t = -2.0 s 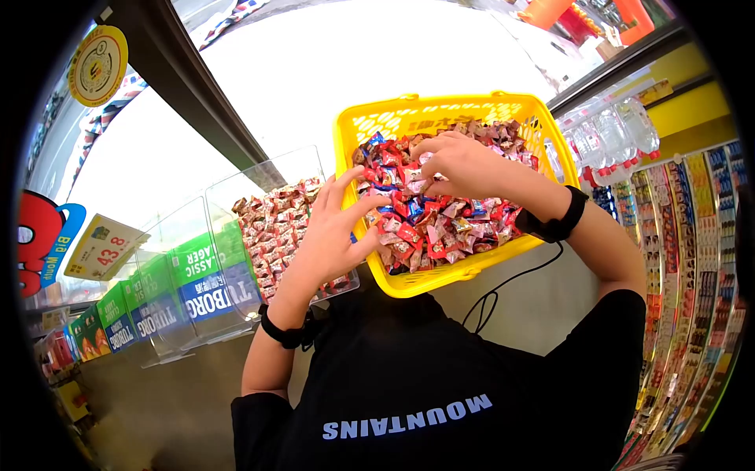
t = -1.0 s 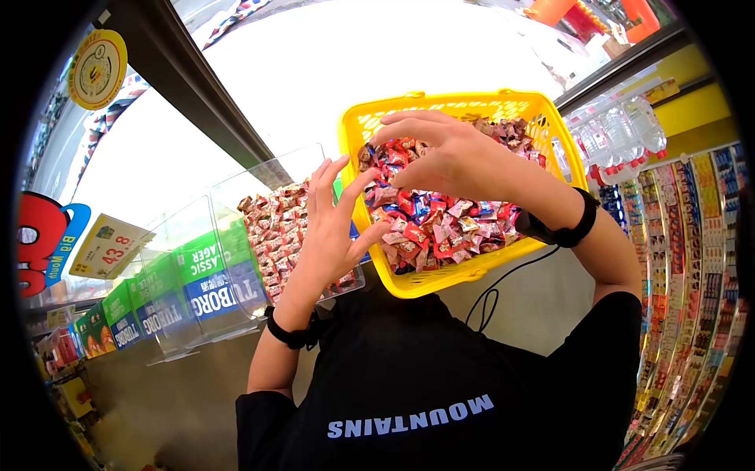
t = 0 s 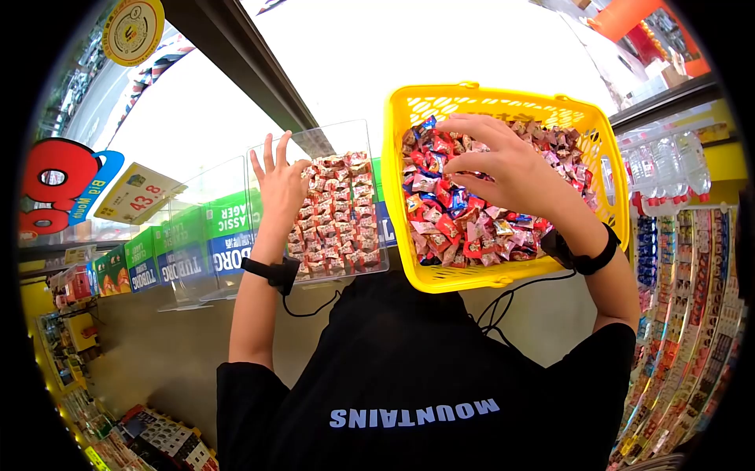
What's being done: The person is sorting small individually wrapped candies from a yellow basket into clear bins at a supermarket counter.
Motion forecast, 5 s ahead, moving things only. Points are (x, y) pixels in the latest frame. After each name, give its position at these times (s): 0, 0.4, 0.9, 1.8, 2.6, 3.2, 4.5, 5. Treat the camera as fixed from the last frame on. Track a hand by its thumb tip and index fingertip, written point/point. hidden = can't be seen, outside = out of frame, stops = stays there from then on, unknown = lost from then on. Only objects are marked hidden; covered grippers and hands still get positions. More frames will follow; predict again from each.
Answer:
small beige and red wrapped candy: hidden hidden hidden (426, 180) (402, 232) (380, 225) hidden hidden
left hand: (307, 178)/(307, 169) (330, 189)/(330, 168) (355, 202)/(357, 187) (378, 210)/(374, 187) (398, 246)/(399, 222) (358, 225)/(362, 218) (407, 211)/(406, 169) (400, 214)/(414, 179)
right hand: (461, 180)/(455, 169) (468, 186)/(458, 166) (445, 191)/(444, 170) (434, 184)/(436, 175) (411, 237)/(408, 224) (403, 232)/(410, 220) (481, 185)/(471, 142) (480, 239)/(444, 223)

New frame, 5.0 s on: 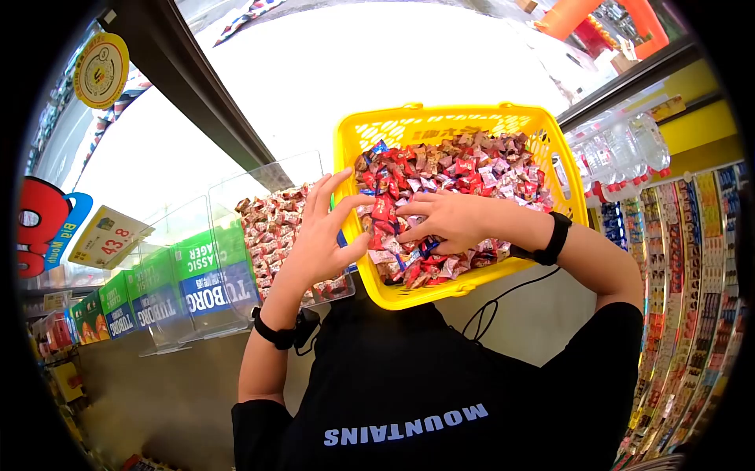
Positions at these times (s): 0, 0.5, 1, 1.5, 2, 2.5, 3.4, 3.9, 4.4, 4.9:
small beige and red wrapped candy: hidden hidden (404, 220) (378, 222) (288, 210) (290, 208) hidden hidden hidden hidden
small beige and red wrapped candy: hidden hidden hidden hidden hidden hidden (407, 216) (362, 237) (358, 240) (249, 250)
left hand: (357, 238)/(367, 204) (358, 239)/(368, 204) (357, 237)/(367, 205) (371, 228)/(364, 215) (288, 215)/(282, 217) (291, 217)/(285, 218) (303, 224)/(298, 208) (357, 251)/(353, 228) (343, 251)/(337, 242) (244, 255)/(239, 253)
right hand: (438, 252)/(402, 241) (454, 248)/(426, 236) (414, 229)/(410, 213) (383, 231)/(376, 214) (411, 223)/(406, 203) (427, 239)/(426, 223) (412, 228)/(407, 212) (367, 244)/(372, 228) (363, 249)/(366, 233) (384, 234)/(379, 223)

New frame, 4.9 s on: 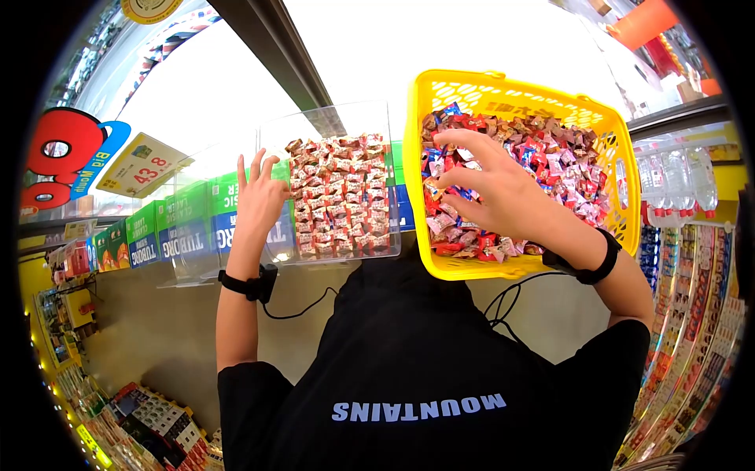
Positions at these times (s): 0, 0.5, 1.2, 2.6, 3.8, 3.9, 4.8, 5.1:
small beige and red wrapped candy: hidden hidden hidden (399, 219) (291, 182) (294, 178) hidden hidden
left hand: (288, 196)/(282, 194) (315, 184)/(314, 164) (420, 194)/(448, 170) (386, 224)/(381, 212) (281, 192)/(279, 182) (281, 190)/(280, 177) stops
right hand: (451, 197)/(448, 185) (528, 165)/(526, 147) (528, 153)/(522, 134) (424, 245)/(402, 236) (307, 190)/(300, 181) (316, 186)/(310, 176) (365, 251)/(353, 228) (452, 151)/(460, 140)

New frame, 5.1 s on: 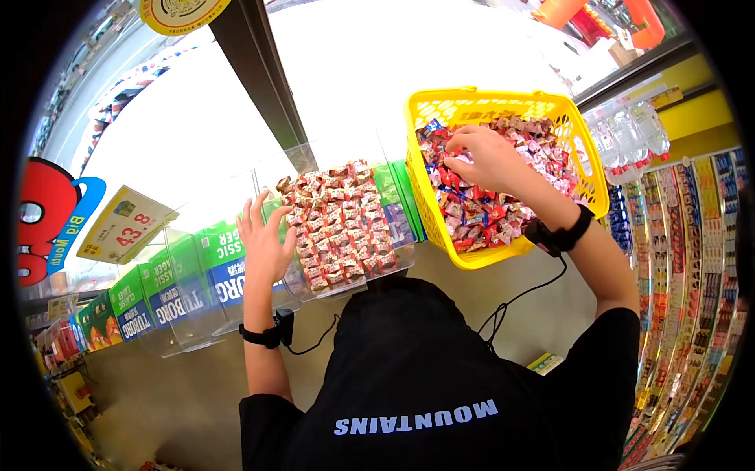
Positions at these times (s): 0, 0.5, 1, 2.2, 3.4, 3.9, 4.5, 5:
small beige and red wrapped candy: hidden (431, 151) (436, 242) (348, 275) (324, 211) hidden hidden hidden
left hand: (290, 229)/(287, 211) (295, 233)/(288, 214) (426, 251)/(426, 238) (338, 282)/(333, 278) (290, 251)/(282, 231) (292, 253)/(283, 227) (301, 234)/(291, 210) (296, 231)/(285, 209)
right hand: (449, 161)/(452, 150) (434, 163)/(440, 149) (450, 243)/(447, 228) (363, 279)/(363, 269) (325, 218)/(330, 217) (325, 219)/(329, 213) (465, 200)/(467, 190) (477, 142)/(470, 139)

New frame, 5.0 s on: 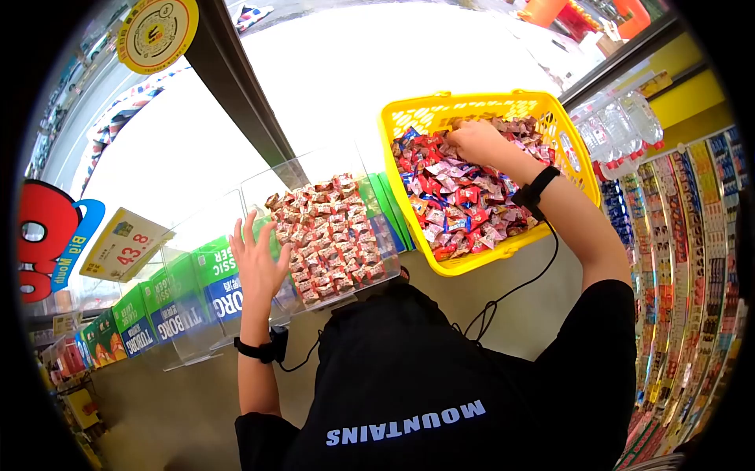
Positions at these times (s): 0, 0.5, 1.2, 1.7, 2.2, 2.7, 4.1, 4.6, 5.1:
small beige and red wrapped candy: hidden (446, 150) (310, 264) (301, 271) (306, 248) hidden hidden hidden hidden
left hand: (283, 246)/(272, 225) (282, 246)/(274, 227) (302, 271)/(294, 256) (299, 279)/(290, 272) (307, 254)/(301, 246) (308, 233)/(300, 210) (460, 150)/(458, 139) (465, 144)/(466, 138) (458, 142)/(453, 138)
right hand: (458, 147)/(451, 145) (451, 155)/(447, 148) (331, 289)/(330, 276) (311, 271)/(311, 261) (348, 278)/(343, 267) (496, 209)/(499, 200) (517, 199)/(521, 195) stops

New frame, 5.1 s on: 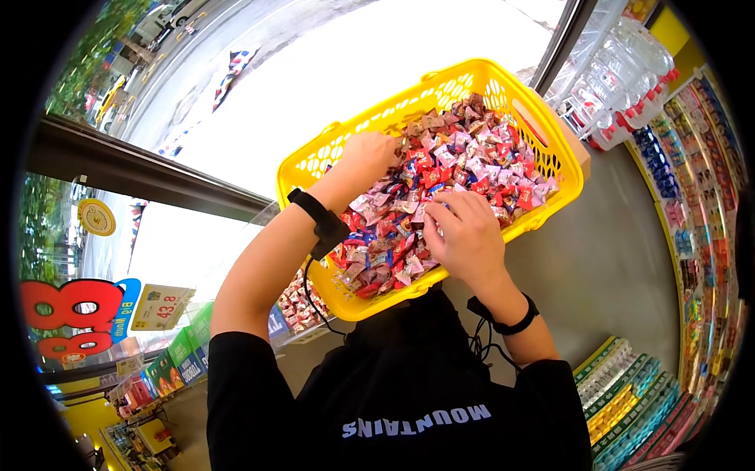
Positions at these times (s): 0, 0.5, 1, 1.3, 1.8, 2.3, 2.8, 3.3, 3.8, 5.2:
small beige and red wrapped candy: hidden (366, 203) (310, 277) (294, 287) (292, 262) hidden hidden hidden hidden hidden
small beige and red wrapped candy: hidden hidden hidden hidden hidden hidden hidden (383, 161) (290, 287) hidden
left hand: (385, 160)/(380, 157) (364, 217)/(372, 186) (304, 288)/(306, 271) (288, 294)/(286, 284) (291, 269)/(288, 266) (276, 269)/(273, 257) (257, 284)/(256, 283) (256, 282)/(254, 279) (264, 290)/(259, 282) (296, 263)/(285, 252)
right hand: (429, 219)/(434, 213) (413, 223)/(418, 210) (318, 285)/(316, 273) (305, 290)/(301, 282) (307, 285)/(296, 271) (310, 289)/(295, 272) (376, 187)/(381, 163) (385, 162)/(390, 156) (295, 282)/(291, 278) (325, 293)/(308, 280)

